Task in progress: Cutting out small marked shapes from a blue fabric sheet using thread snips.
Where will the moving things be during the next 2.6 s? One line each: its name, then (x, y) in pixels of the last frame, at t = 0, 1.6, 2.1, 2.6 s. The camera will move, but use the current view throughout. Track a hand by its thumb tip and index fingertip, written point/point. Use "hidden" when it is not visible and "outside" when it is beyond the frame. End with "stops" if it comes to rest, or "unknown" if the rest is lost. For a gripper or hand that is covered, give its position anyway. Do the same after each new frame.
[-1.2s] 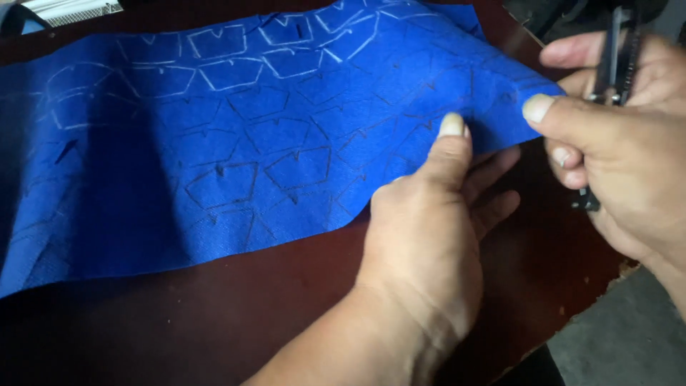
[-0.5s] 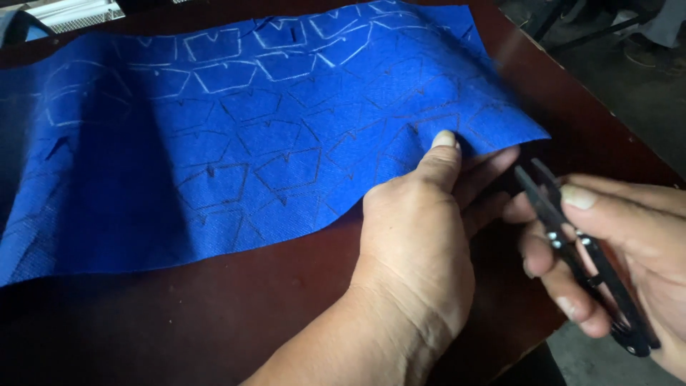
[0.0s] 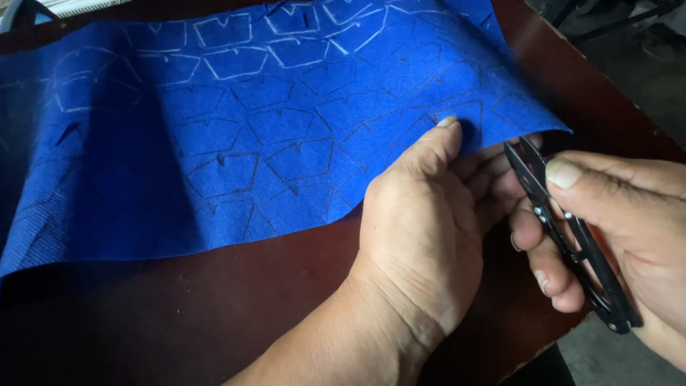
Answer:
black thread snips: (570, 236) (536, 216) (534, 211) (537, 203)
left hand: (452, 127)/(487, 135) (460, 123)/(509, 180) unknown
right hand: (551, 167)/(500, 191) (517, 152)/(483, 176) (514, 150)/(486, 182) (515, 140)/(496, 178)

